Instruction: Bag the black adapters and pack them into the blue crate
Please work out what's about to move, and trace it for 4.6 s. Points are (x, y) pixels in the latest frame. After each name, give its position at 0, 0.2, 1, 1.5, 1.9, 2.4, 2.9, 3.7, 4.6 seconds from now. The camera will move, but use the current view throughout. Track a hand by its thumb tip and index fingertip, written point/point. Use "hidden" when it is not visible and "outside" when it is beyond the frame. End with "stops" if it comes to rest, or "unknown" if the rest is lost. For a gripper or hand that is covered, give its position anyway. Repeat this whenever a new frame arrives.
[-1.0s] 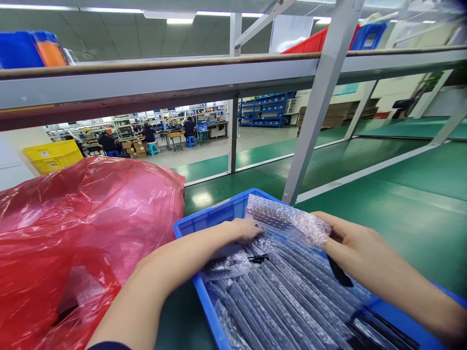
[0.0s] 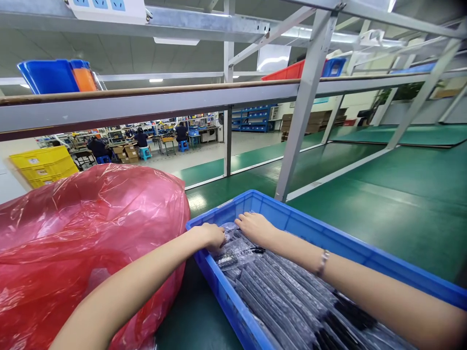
left hand: (219, 251)/(219, 248) (217, 254)/(214, 247) (272, 310)/(256, 314) (275, 311)/(272, 294) (280, 309)/(272, 307) (287, 293)/(292, 290) (301, 280)/(314, 267) (327, 265)/(329, 255) outside
right hand: (244, 228)/(241, 227) (268, 239)/(269, 243) (290, 232)/(289, 238) (294, 229)/(291, 235) (293, 229)/(290, 236) (296, 227)/(293, 234) (299, 225)/(295, 232) (306, 215)/(302, 222) (316, 210)/(309, 215)

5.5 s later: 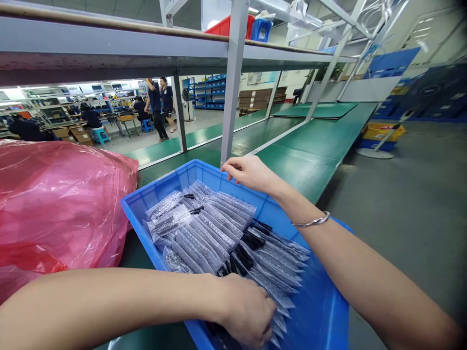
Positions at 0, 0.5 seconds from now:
left hand: (273, 341)/(267, 313) (277, 322)/(276, 306)

